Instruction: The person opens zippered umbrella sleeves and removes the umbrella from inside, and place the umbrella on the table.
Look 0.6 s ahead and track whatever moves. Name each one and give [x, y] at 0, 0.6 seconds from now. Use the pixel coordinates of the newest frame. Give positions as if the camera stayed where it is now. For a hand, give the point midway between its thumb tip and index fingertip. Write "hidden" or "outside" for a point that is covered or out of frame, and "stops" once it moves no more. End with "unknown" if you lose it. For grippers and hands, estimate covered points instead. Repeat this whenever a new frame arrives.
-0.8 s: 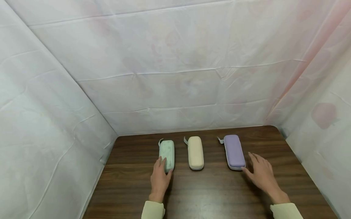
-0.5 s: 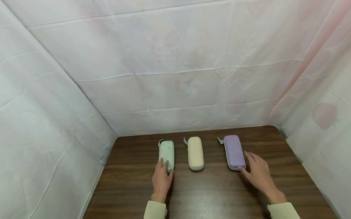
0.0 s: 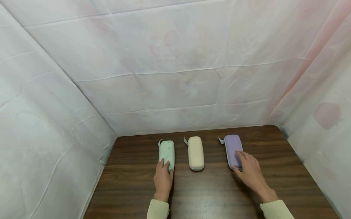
right hand: [235, 160] [222, 159]

